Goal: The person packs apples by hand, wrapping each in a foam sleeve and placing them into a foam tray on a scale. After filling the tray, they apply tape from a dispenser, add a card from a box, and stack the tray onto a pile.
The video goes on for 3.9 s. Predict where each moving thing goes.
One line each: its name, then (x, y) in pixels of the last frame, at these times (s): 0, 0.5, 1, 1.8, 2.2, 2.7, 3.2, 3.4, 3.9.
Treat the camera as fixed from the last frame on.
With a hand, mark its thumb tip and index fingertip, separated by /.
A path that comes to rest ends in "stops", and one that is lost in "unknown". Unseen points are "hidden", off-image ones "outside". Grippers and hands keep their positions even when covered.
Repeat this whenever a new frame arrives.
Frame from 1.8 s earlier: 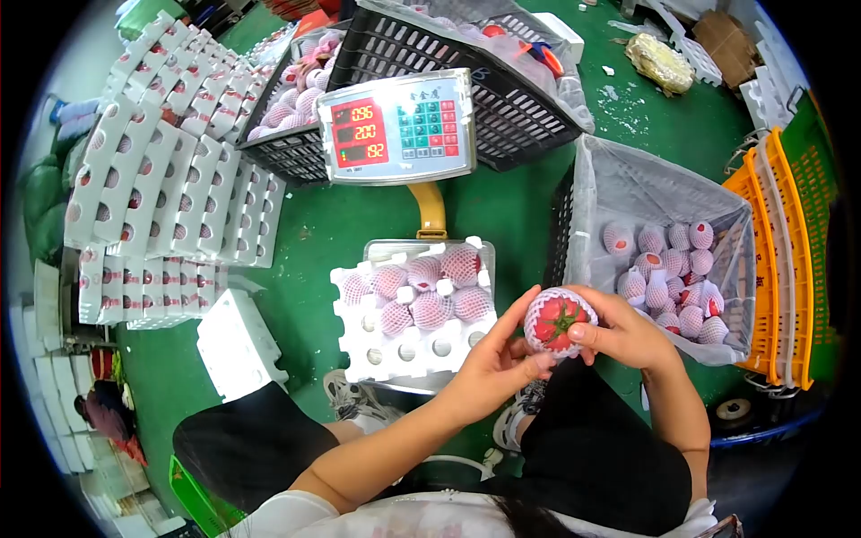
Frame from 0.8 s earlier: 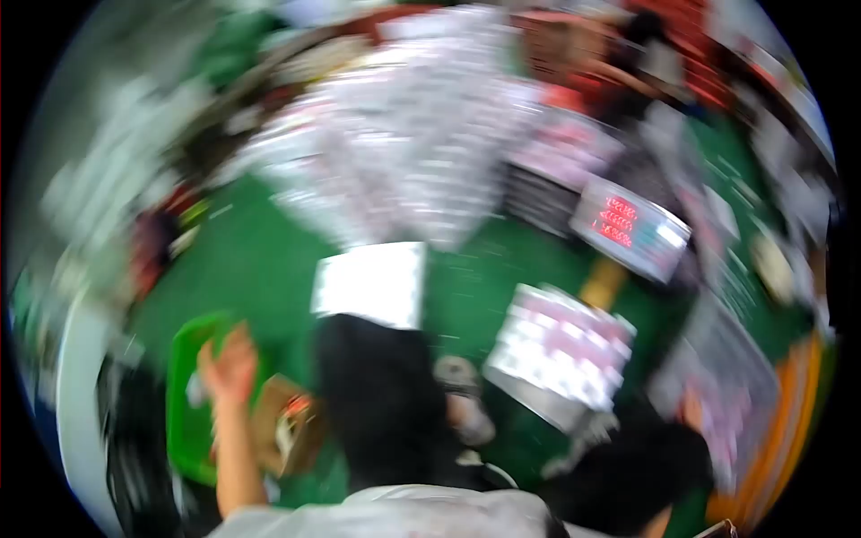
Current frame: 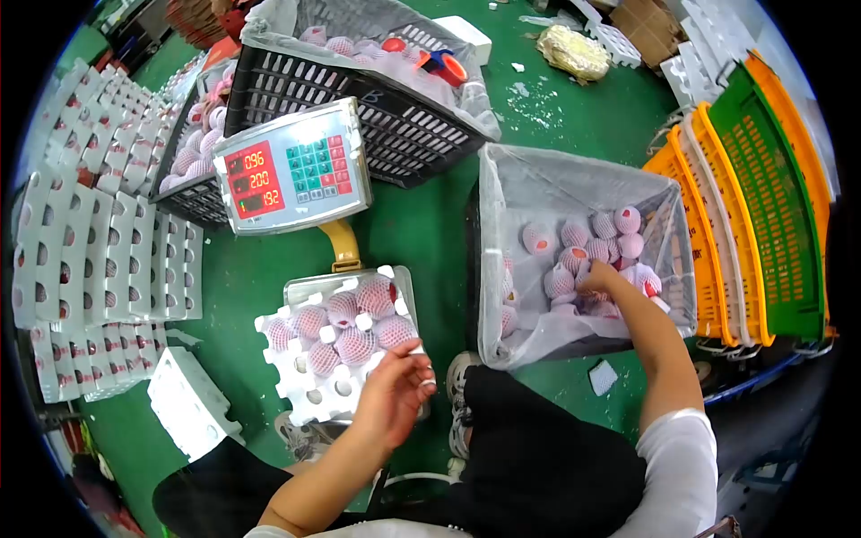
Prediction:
red fruit in foam net: hidden (478, 322) (424, 348) (360, 390) (377, 377) (374, 379) stops
red fruit in foam net: hidden hidden hidden hidden hidden (537, 316) (394, 371) (409, 369) (407, 372)
left hand: (406, 359)/(410, 344) (483, 348)/(458, 292) (424, 372)/(402, 321) (372, 406)/(345, 376) (380, 397)/(371, 369) (415, 384)/(394, 330) (405, 396)/(380, 361) (408, 395)/(405, 361) (416, 394)/(397, 369)
right hand: (576, 286)/(589, 279) (493, 301)/(496, 303) (436, 400)/(422, 367) (556, 277)/(553, 248) (560, 282)/(559, 269) (543, 357)/(517, 283) (499, 353)/(497, 307) (508, 352)/(502, 322) (553, 297)/(550, 271)

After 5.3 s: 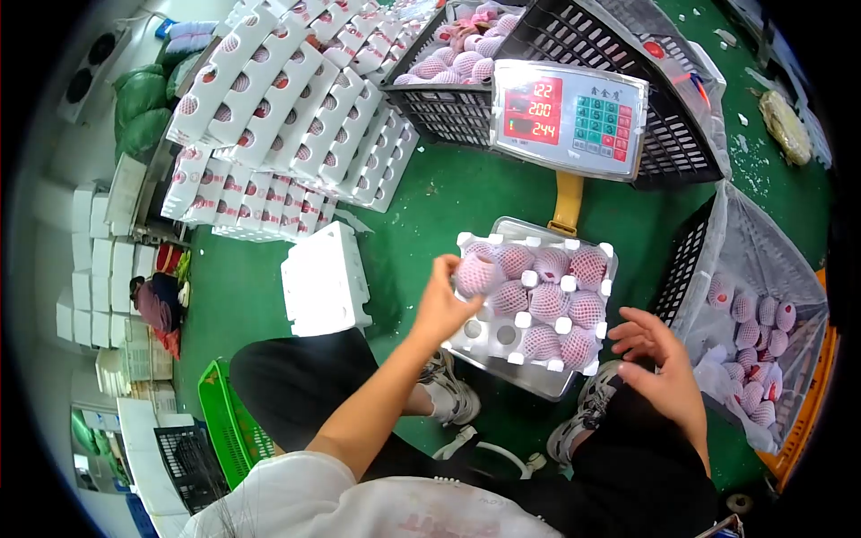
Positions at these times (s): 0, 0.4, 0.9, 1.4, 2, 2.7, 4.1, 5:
red fruit in foam net: (478, 276) (479, 291) (471, 293) stops
red fruit in foam net: hidden hidden (749, 333) (661, 343) (461, 333) stops
red fruit in foam net: hidden hidden hidden hidden hidden (739, 301) (501, 338) (501, 337)
left hand: (486, 305)/(470, 263) (472, 299)/(481, 283) (467, 303)/(478, 266) (655, 385)/(644, 303) (470, 346)/(451, 318) (464, 347)/(475, 318) (507, 354)/(494, 325) (483, 398)/(492, 389)
right hand: (618, 376)/(623, 312) (743, 339)/(749, 312) (737, 337)/(755, 318) (667, 364)/(691, 307) (631, 372)/(630, 376) (734, 303)/(743, 283) (608, 392)/(605, 376) outside

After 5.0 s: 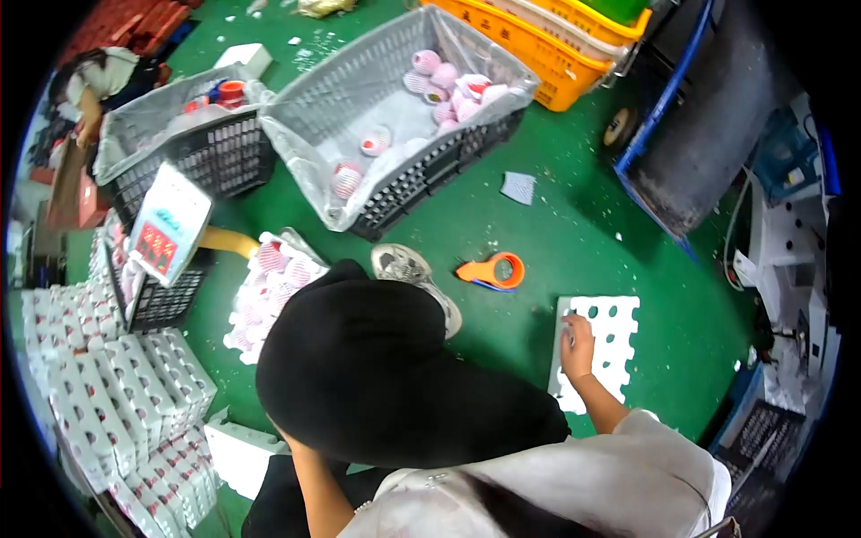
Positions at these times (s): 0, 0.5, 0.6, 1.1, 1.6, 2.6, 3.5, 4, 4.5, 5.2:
orange and blue tape dispenser: (492, 272) (489, 259) (492, 245) (451, 212) (277, 270) (265, 207) (279, 234) (344, 252) (309, 238) (270, 300)
black crate with plastic liner: (400, 118) (400, 118) (400, 118) (394, 85) stops
left hand: (294, 385)/(288, 375) (293, 292)/(268, 274) (333, 238)/(304, 237) (307, 140)/(289, 138) (219, 299)/(225, 273) (230, 358)/(237, 357) (244, 352)/(249, 351) (245, 352)/(249, 354) (240, 349)/(242, 341) (214, 336)/(206, 312)
right hand: (566, 330)/(565, 317) (487, 279)/(499, 270) (488, 268)/(498, 262) (447, 243)/(456, 234) (297, 293)/(271, 269) (256, 218)/(264, 184) (274, 239)/(282, 226) (333, 249)/(341, 241) (303, 249)/(327, 242) (283, 323)/(265, 297)

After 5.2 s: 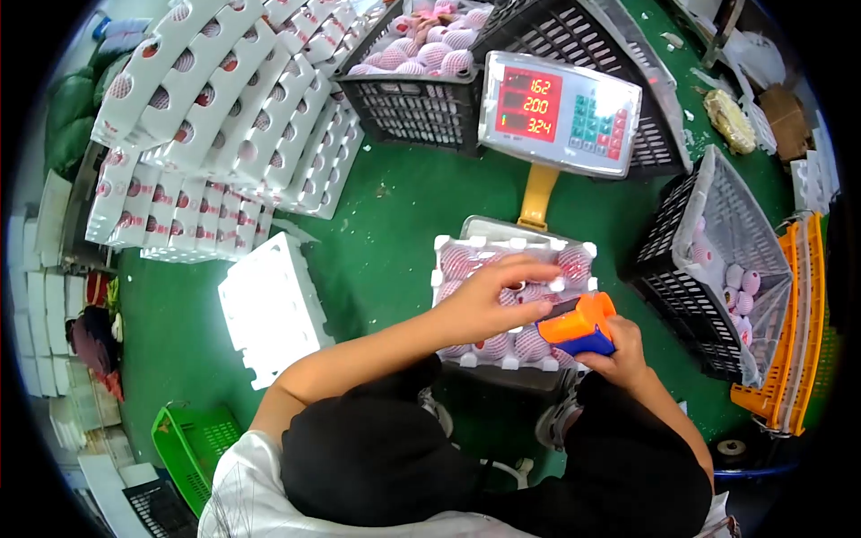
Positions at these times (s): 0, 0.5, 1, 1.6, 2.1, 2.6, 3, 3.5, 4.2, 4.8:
orange and blue tape dispenser: (580, 327) (625, 333) (651, 315) (618, 315) (630, 311) (578, 331) (601, 362) (639, 351) (626, 345) (626, 325)
left hand: (541, 305)/(555, 270) (435, 286)/(441, 288) (412, 287)/(419, 289) (424, 296)/(425, 291) (404, 288)/(399, 273) (541, 314)/(550, 292) (453, 322)/(457, 324) (411, 323)/(415, 328) (418, 326)/(421, 318) (425, 298)/(428, 304)
right hand: (572, 362)/(588, 325) (629, 362)/(643, 338) (655, 328)/(667, 324) (602, 330)/(601, 332) (616, 327)/(629, 330) (578, 364)/(593, 338) (609, 389)/(628, 366) (641, 365)/(652, 358) (602, 349)/(602, 347) (597, 313)/(598, 296)

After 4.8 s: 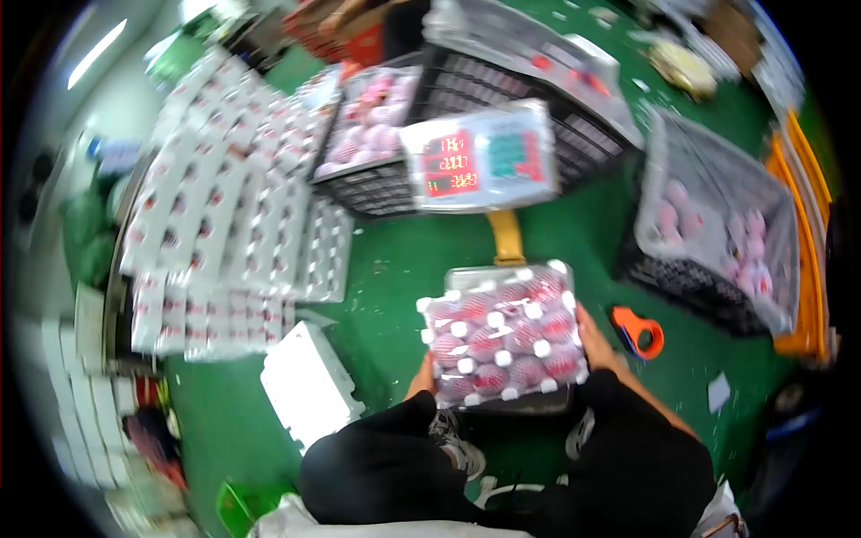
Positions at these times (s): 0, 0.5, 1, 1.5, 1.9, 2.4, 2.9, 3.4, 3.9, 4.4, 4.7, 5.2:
white foam tray of fruit: (502, 336) (503, 326) (414, 315) (373, 280) stops
small cardboard box: hidden (342, 532) (342, 532) (342, 532) (342, 532) (351, 522) (353, 514) stops
green-bordered card: hidden hidden hidden hidden hidden hidden (342, 499) (283, 432) (273, 446) (288, 270) (374, 261) (371, 286)
green-bordered card: hidden hidden hidden hidden hidden hidden hidden hidden (280, 461) (289, 408) (348, 445) hidden
left hand: (429, 352)/(438, 356) (432, 358)/(425, 339) (353, 353)/(375, 340) (348, 322)/(354, 314) (354, 475)/(332, 466) (363, 517)/(358, 513) (337, 510)/(335, 508) (271, 468)/(274, 463) (271, 473)/(287, 434) (279, 421)/(304, 386) (350, 458)/(348, 440) (336, 492)/(307, 485)
right hand: (585, 324)/(588, 306) (594, 305)/(574, 305) (435, 256)/(430, 282) (387, 247)/(393, 238) (537, 345)/(533, 335) (528, 388)/(518, 375) (503, 391)/(495, 369) (222, 449)/(192, 427) (244, 451)/(206, 446) (288, 262)/(291, 252) (381, 253)/(391, 246) (420, 351)/(400, 331)

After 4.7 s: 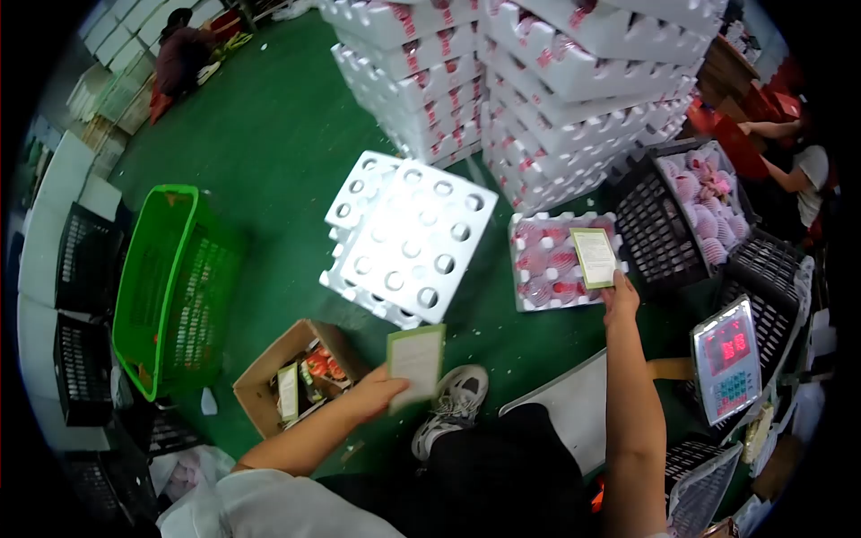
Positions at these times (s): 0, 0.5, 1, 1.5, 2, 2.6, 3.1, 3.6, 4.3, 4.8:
black crate with plastic liner: (700, 487) (700, 487) (700, 487) (700, 487) (700, 487) (700, 487) (700, 487) (700, 487) (671, 511) (677, 512)
green-bordered card: (595, 257) (571, 264) stops
empty white foam tray: hidden hidden hidden hidden hidden outside outside (614, 470) (592, 424) (592, 424)
empty white foam tray: (413, 237) (413, 237) (406, 244) (392, 211) (309, 141) outside (396, 228) (398, 216) (597, 371) (597, 371)
left hand: (406, 383)/(416, 356) (332, 378)/(308, 338) (366, 276)/(367, 274) (316, 263)/(315, 260) (315, 237)/(326, 226) (496, 125)/(510, 132) (364, 265)/(364, 272) (346, 244)/(338, 224) (653, 491)/(655, 495) (644, 523)/(649, 523)
right hand: (616, 271)/(618, 272) (593, 406)/(600, 375) (632, 489)/(643, 464) (654, 508)/(669, 483) unknown

